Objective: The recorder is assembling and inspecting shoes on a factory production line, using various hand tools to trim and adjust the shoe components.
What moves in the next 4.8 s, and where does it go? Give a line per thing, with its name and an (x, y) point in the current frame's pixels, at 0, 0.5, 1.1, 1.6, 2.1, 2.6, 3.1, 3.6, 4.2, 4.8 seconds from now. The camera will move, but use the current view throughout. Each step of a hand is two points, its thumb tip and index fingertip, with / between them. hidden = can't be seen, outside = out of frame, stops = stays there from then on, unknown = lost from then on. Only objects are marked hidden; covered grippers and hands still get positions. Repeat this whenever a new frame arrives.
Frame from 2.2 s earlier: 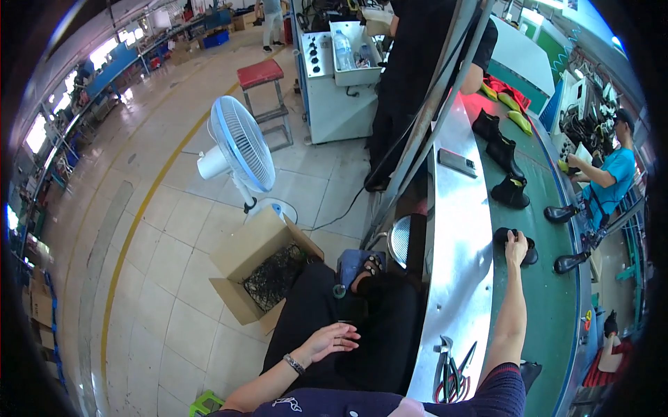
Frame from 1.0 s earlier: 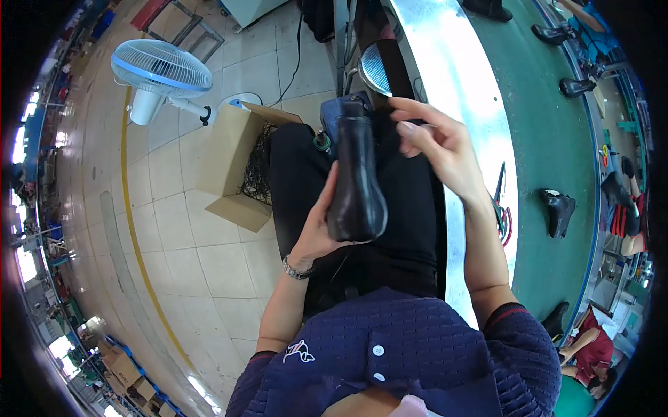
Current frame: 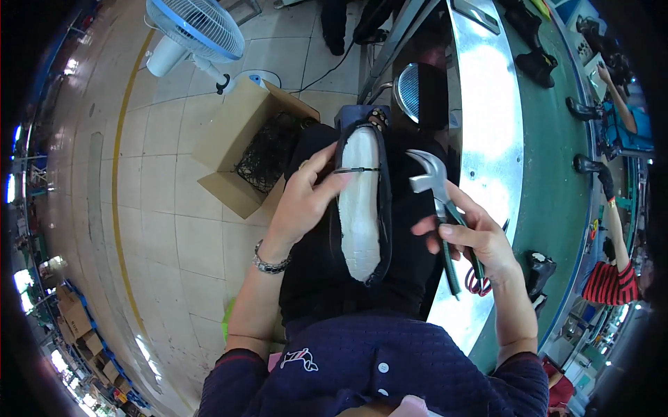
black ankle boot with white insole: (361, 203) (373, 201) (374, 206) (372, 201) (374, 205) (370, 201) (383, 217) (382, 231) (387, 243) (380, 225)
green-handled lasting pliers: (443, 208) (388, 165) (400, 166) (382, 132) (391, 114) (399, 136) (426, 230) (417, 239) (417, 249) (415, 240)
thin black cord: (358, 170) (371, 171) (370, 176) (368, 173) (371, 173) (363, 168) hidden hidden hidden hidden
left hand: (346, 168)/(343, 145) (354, 135)/(353, 124) (353, 148)/(358, 132) (344, 156)/(358, 139) (346, 152)/(351, 133) (379, 213)/(357, 173) (371, 260)/(363, 187) (396, 215)/(389, 193) (406, 227)/(390, 220) (373, 200)/(375, 183)
right hand: (442, 227)/(434, 180) (400, 179)/(397, 139) (418, 189)/(412, 144) (417, 161)/(397, 103) (397, 155)/(378, 93) (407, 171)/(394, 109) (385, 273)/(407, 224) (389, 275)/(401, 228) (386, 280)/(397, 241) (387, 274)/(395, 226)

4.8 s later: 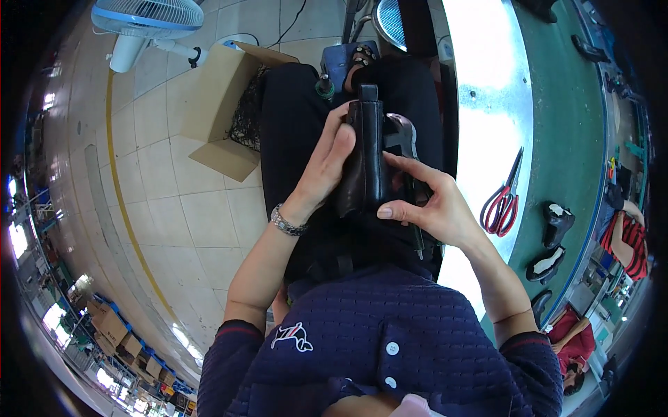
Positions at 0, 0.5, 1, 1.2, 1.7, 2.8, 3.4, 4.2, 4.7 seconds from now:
black ankle boot with white insole: (364, 160) (368, 131) (307, 159) (326, 141) (343, 137) (335, 133) (336, 132) (334, 132) (347, 133)
green-handled lasting pliers: (408, 172) (463, 138) (490, 146) stops
red-handled scissors: (504, 199) (504, 199) (507, 198) (502, 199) (407, 192) (397, 185) (392, 177) (392, 181) (514, 198)
thin black cord: hidden hidden (298, 124) (310, 91) (328, 97) (323, 93) (283, 93) (78, 118) hidden
left hand: (348, 130)/(353, 113) (372, 198)/(350, 114) (312, 146)/(307, 126) (325, 119)/(321, 104) (322, 125)/(303, 101) (302, 91)/(303, 98) (281, 90)/(290, 106) (44, 143)/(67, 128) (341, 147)/(341, 92)
right hand: (380, 217)/(385, 159) (450, 150)/(475, 113) (502, 215)/(516, 211) (494, 218)/(504, 212) (462, 244)/(400, 223) (407, 196)/(380, 230) (398, 199)/(394, 232) (398, 208)/(392, 220) (506, 211)/(519, 209)

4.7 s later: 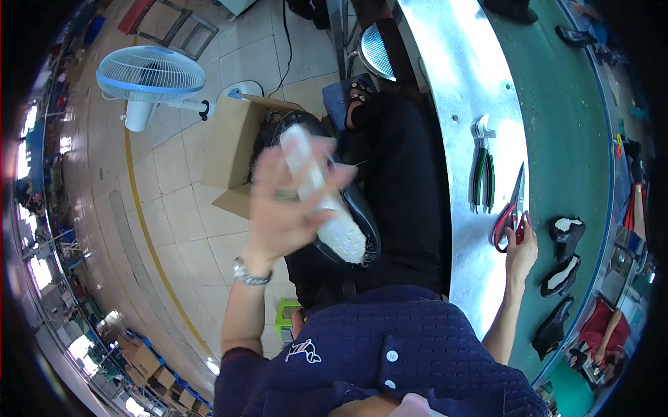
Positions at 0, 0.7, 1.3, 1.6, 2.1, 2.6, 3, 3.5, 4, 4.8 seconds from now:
black ankle boot with white insole: (328, 193) (359, 104) (367, 128) (357, 122) (365, 120) (356, 120) (364, 117) (356, 117) (358, 117) (348, 114)
green-handled lasting pliers: (482, 165) (480, 138) (431, 135) (428, 124) (431, 102) (432, 82) (397, 101) (387, 107) (367, 94) (333, 116)
red-handled scissors: (514, 212) (505, 224) stops
left hand: (325, 205)/(316, 159) (360, 64)/(347, 64) (384, 150)/(373, 93) (384, 148)/(375, 101) (387, 142)/(378, 99) (378, 133)/(373, 100) (382, 135)/(374, 104) (362, 149)/(345, 98) (355, 139)/(346, 106) (333, 154)/(307, 113)
right hand: (510, 224)/(524, 219) (468, 144)/(470, 116) (431, 155)/(419, 110) (453, 145)/(432, 99) (432, 108)/(429, 62) (428, 114)/(421, 60) (419, 121)/(406, 62) (413, 128)/(387, 75) (390, 131)/(364, 70) (367, 137)/(339, 77)

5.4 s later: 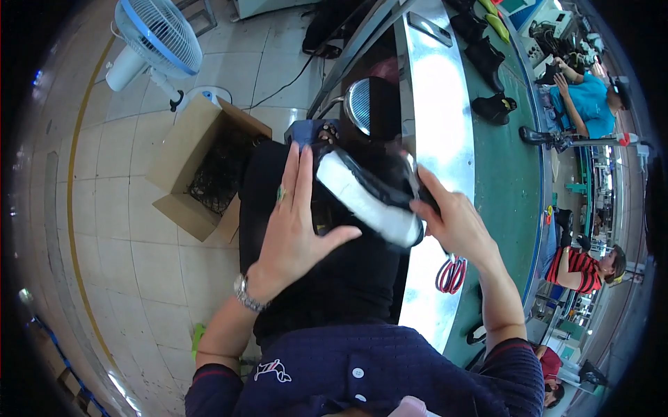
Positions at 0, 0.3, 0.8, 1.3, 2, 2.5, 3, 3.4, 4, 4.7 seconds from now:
black ankle boot with white insole: (371, 195) (303, 213) (323, 216) (322, 219) (321, 219) (322, 219) (326, 217) stops
green-handled lasting pliers: (420, 190) (368, 231) (327, 245) (336, 251) (321, 183) (316, 222) (333, 234) (343, 270) (313, 262) (324, 260)
left hand: (354, 231)/(309, 152) (283, 216)/(270, 211) (299, 245)/(287, 231) (307, 203)/(311, 180) (319, 208)/(310, 177) (324, 240)/(306, 183) (295, 234)/(304, 196) (298, 243)/(307, 211) (331, 258)/(301, 208) (319, 281)/(305, 215)
right hand: (421, 204)/(418, 167) (374, 259)/(363, 207) (358, 269)/(320, 226) (363, 270)/(325, 231) (347, 200)/(309, 158) (352, 233)/(307, 195) (362, 245)/(327, 213) (382, 267)/(326, 265) (372, 253)/(309, 232) (359, 262)/(309, 239)

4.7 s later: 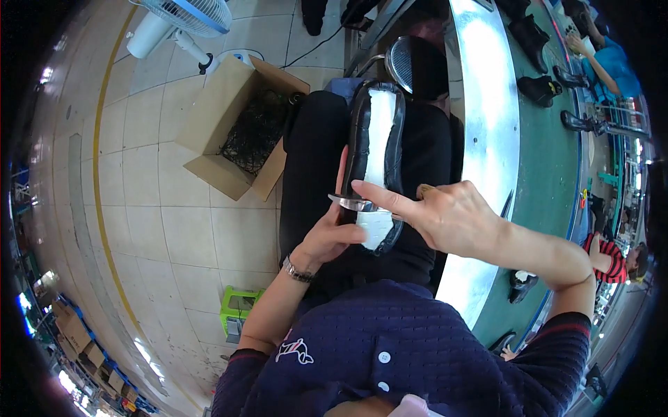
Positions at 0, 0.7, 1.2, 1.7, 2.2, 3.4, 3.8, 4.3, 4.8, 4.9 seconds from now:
black ankle boot with white insole: (376, 167) (372, 163) (367, 167) (374, 168) (388, 193) (381, 231) (368, 222) (451, 177) (541, 199) (541, 199)
green-handled lasting pliers: (378, 207) (376, 240) (381, 177) (478, 166) (443, 243) (481, 216) (491, 211) stops
left hand: (366, 234)/(350, 166) (373, 250)/(369, 212) (378, 229)/(363, 171) (400, 212)/(369, 130) (405, 213)/(388, 151) (372, 158)/(398, 198) (395, 115)/(436, 185) (367, 127)/(401, 141) (374, 138)/(395, 149) (382, 145)/(399, 154)
right hand: (410, 215)/(361, 184) (405, 238)/(352, 228) (412, 191)/(369, 140) (470, 178)/(452, 159) (433, 238)/(420, 252) (471, 221)/(472, 220) (447, 237)/(464, 186) (478, 224)/(481, 208) (537, 145)/(548, 141) (536, 111)/(549, 111)

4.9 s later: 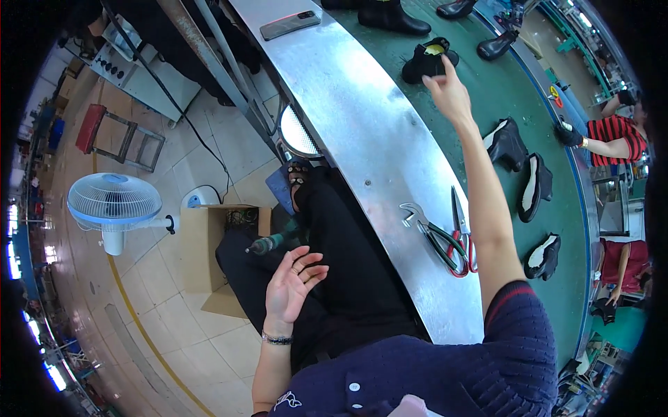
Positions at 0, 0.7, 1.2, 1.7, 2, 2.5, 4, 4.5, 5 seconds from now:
black ankle boot with white insole: (428, 63) (435, 201) (319, 274) (276, 266) (252, 300) (279, 284) (279, 286) (277, 285) (281, 280)
green-handled lasting pliers: (432, 234) (432, 234) (432, 234) (432, 234) (390, 195) (348, 225) (223, 271) (190, 278) (178, 285)
left hand: (283, 256)/(306, 249) (357, 283)/(328, 212) (334, 324)/(290, 258) (304, 317)/(259, 265) (239, 313)/(245, 299) (255, 274)/(263, 257) (239, 262)/(232, 244) (242, 266)/(234, 247) (237, 255)/(221, 248)
right hand: (428, 80)/(444, 62) (494, 130)/(486, 145) (441, 240)/(460, 207) (413, 214)/(430, 187) (401, 201)/(416, 176) (373, 222)/(363, 195) (303, 261)/(259, 233) (267, 256)/(225, 227) (253, 253)/(204, 226)

